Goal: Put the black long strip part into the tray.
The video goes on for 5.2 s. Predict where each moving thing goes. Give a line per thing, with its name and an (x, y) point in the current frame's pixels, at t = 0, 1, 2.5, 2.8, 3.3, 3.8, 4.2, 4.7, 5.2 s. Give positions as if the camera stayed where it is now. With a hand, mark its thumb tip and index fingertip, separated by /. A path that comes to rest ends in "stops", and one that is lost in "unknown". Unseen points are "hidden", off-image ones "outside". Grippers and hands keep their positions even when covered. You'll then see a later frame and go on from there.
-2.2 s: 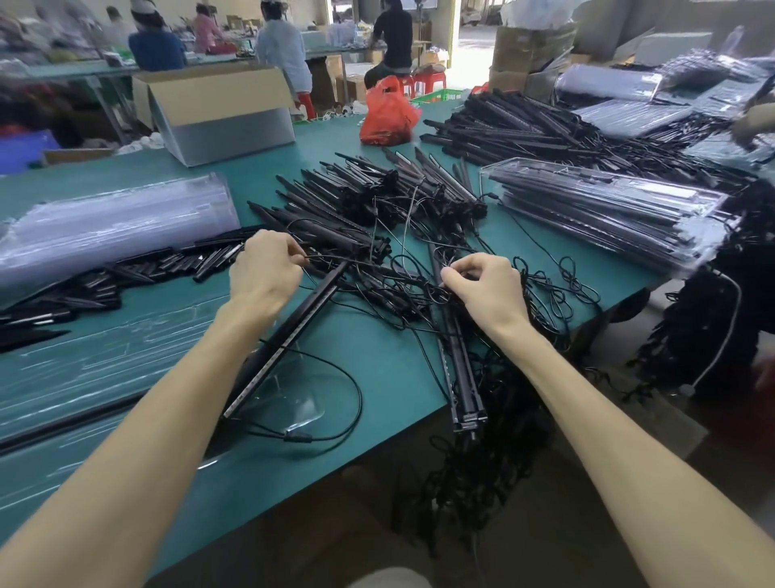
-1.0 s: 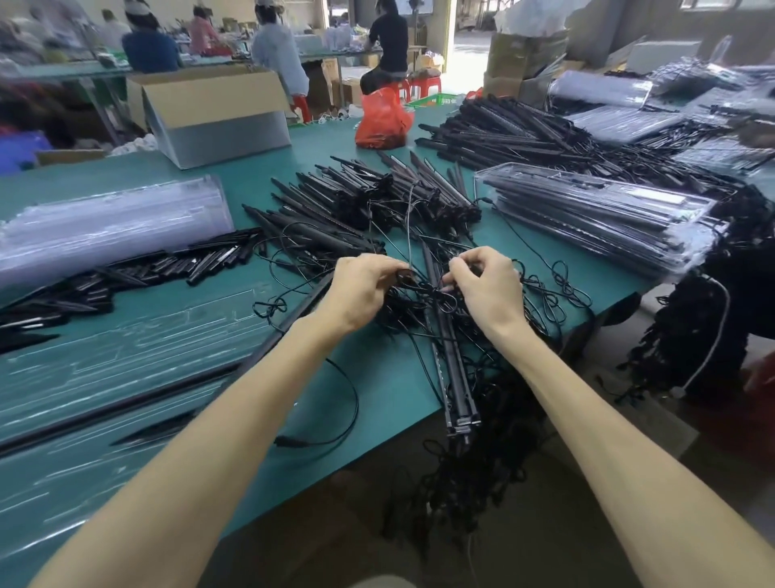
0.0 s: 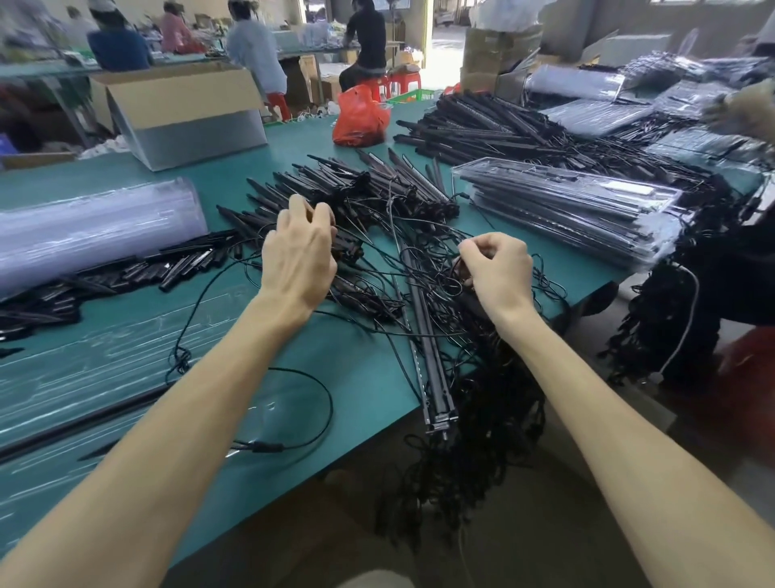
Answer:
black strip assembly with USB cable: (248, 325) (268, 326) (240, 325) (246, 322) (250, 321) (253, 344) (240, 324) (272, 335) (272, 336)
left hand: (320, 232)/(319, 224) (383, 240)/(386, 245) (371, 255)/(386, 249) (391, 250)/(398, 256) (387, 255)/(396, 262) (388, 287)/(411, 274) (325, 231)/(346, 225) (263, 236)/(274, 238) (286, 249)/(293, 227)
right hand: (466, 243)/(457, 255) (433, 240)/(429, 242) (417, 254)/(407, 255) (404, 268)/(411, 270) (427, 269)/(417, 267) (419, 272)/(428, 249) (445, 254)/(440, 249) (435, 253)/(429, 263) (430, 259)/(426, 275)

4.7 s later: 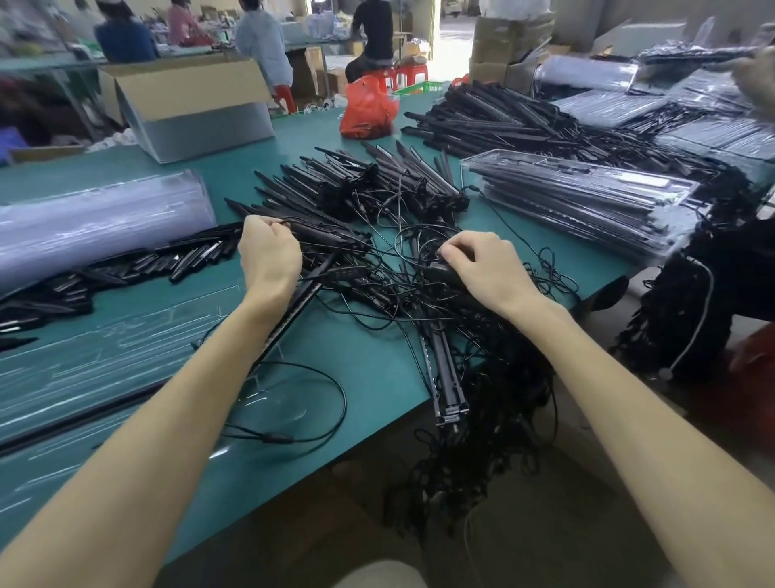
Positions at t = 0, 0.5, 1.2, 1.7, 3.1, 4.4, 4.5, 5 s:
black strip assembly with USB cable: (281, 327) (281, 328) (259, 341) (257, 342) (252, 353) (209, 321) (201, 323) (187, 340)
left hand: (272, 228)/(283, 231) (295, 242)/(302, 219) (396, 255)/(411, 232) (387, 248)/(382, 253) (115, 228)/(121, 247) (214, 324)/(199, 341) (209, 315)/(198, 325) (188, 328)/(184, 317)
right hand: (445, 246)/(439, 256) (439, 252)/(435, 268) (444, 248)/(426, 247) (428, 260)/(418, 257) (355, 268)/(363, 248) (334, 314)/(312, 266) (334, 313)/(320, 280) (337, 311)/(333, 294)

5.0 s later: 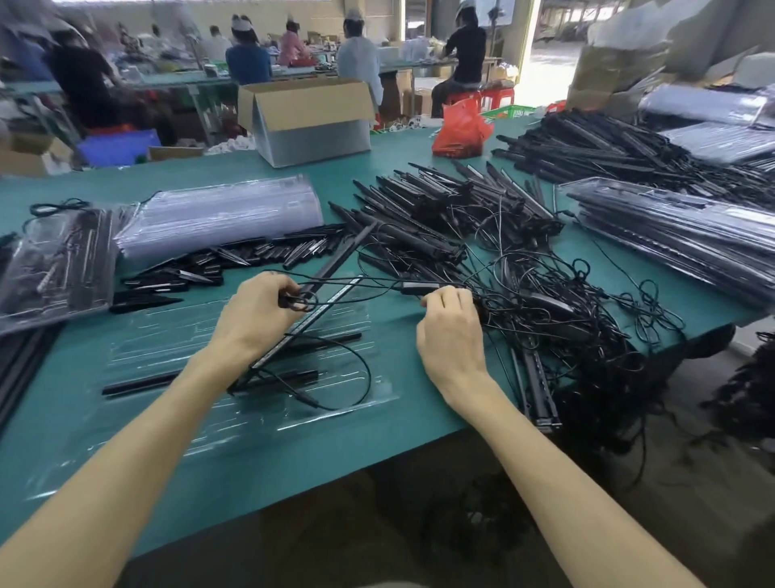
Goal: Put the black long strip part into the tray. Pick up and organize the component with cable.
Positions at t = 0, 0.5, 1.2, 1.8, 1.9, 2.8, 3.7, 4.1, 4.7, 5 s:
black strip assembly with USB cable: (303, 318) (301, 322) (297, 326) (297, 324) (297, 325) (296, 325) (276, 338) (285, 335) (295, 327) (320, 331)
left hand: (304, 308)/(302, 298) (307, 294)/(305, 290) (305, 264)/(302, 248) (311, 259)/(307, 241) (317, 263)/(315, 247) (310, 260)/(318, 263) (417, 274)/(420, 249) (397, 288)/(410, 280) (439, 302)/(433, 297) (365, 263)/(357, 250)
right hand: (432, 312)/(428, 296) (446, 307)/(455, 263) (451, 309)/(474, 247) (389, 320)/(387, 313) (390, 318)/(391, 319) (400, 298)/(399, 307) (404, 294)/(404, 303) (431, 282)/(423, 285) (482, 276)/(475, 269) (458, 291)/(476, 259)

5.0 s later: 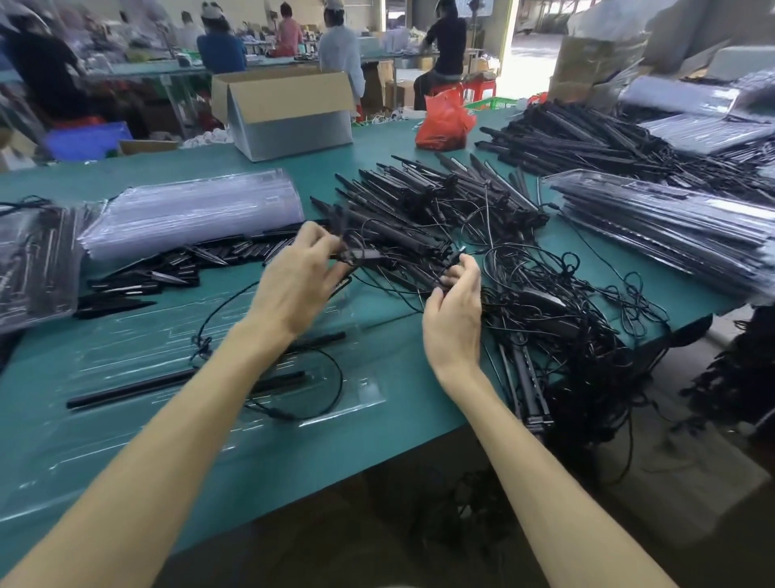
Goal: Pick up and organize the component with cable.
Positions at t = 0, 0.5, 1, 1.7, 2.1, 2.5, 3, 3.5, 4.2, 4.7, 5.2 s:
black strip assembly with USB cable: (303, 333) (292, 322) (273, 336) (322, 306) (277, 332) (274, 335) (261, 344) (266, 342) (275, 335) stops
left hand: (348, 261)/(340, 248) (285, 294)/(270, 268) (404, 279)/(402, 276) (314, 284)/(311, 273) (438, 287)/(439, 271) (427, 282)/(421, 291) (379, 266)/(365, 280) (396, 277)/(390, 279) (446, 263)/(455, 265) (460, 270)/(466, 276) (437, 273)/(459, 268)
right hand: (445, 289)/(463, 255) (439, 299)/(451, 264) (438, 306)/(454, 272) (444, 299)/(461, 264) (455, 293)/(459, 273) (468, 294)/(463, 275) (462, 298)/(457, 272) (463, 297)/(450, 280) (464, 295)/(452, 275) (470, 301)/(460, 265) (473, 303)/(468, 260)

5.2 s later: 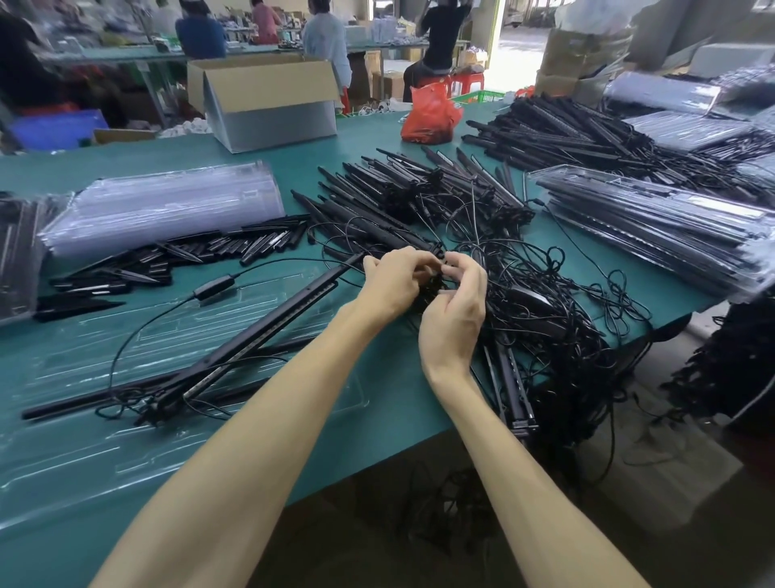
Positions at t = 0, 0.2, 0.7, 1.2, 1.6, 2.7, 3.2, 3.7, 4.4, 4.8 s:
black strip assembly with USB cable: (248, 339) (250, 340) (239, 345) (270, 322) (245, 344) (179, 345) (175, 355) (169, 355) (180, 353) (181, 350)
left hand: (420, 271)/(443, 267) (438, 274)/(438, 272) (370, 230)/(378, 234) (234, 229)/(250, 226) (260, 311)/(258, 303) (101, 368)/(115, 344) (126, 380)/(115, 365) (16, 340)/(33, 340) (69, 380)/(74, 361) (72, 386)/(74, 359)
right hand: (456, 303)/(451, 259) (458, 301)/(459, 257) (453, 300)/(460, 257) (449, 300)/(455, 257) (394, 300)/(383, 277) (332, 351)/(323, 350) stops

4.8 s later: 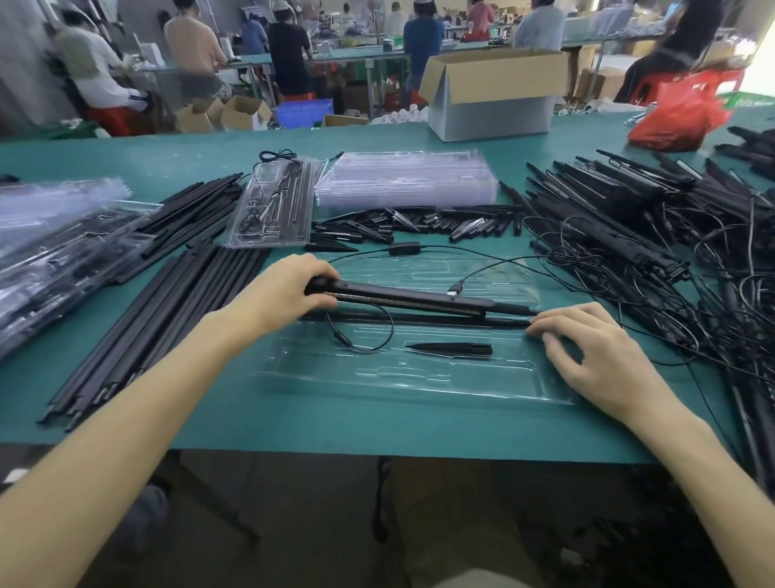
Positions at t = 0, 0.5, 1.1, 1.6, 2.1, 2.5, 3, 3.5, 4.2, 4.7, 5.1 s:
black strip assembly with USB cable: (406, 297) (402, 299) (402, 299) (401, 300) (417, 303) (404, 299) (406, 309) (399, 337) (406, 338) (409, 335) (410, 332)
left hand: (335, 299)/(338, 280) (317, 306)/(326, 279) (287, 303)/(328, 271) (291, 245)/(315, 234) (429, 255)/(436, 241) (373, 301)/(379, 288) (374, 279)/(381, 290) (378, 315)/(387, 306) (390, 340)/(399, 320) (392, 323)/(395, 319) (399, 328)/(399, 317)
right hand: (546, 339)/(531, 339) (547, 338)/(531, 337) (547, 338)/(531, 337) (548, 339)/(532, 337) (546, 337)/(530, 335) (544, 336)/(529, 336) (550, 332)/(557, 302) (537, 346)/(538, 341) (542, 342)/(539, 335) (544, 338)/(532, 329) (542, 338)/(529, 328)

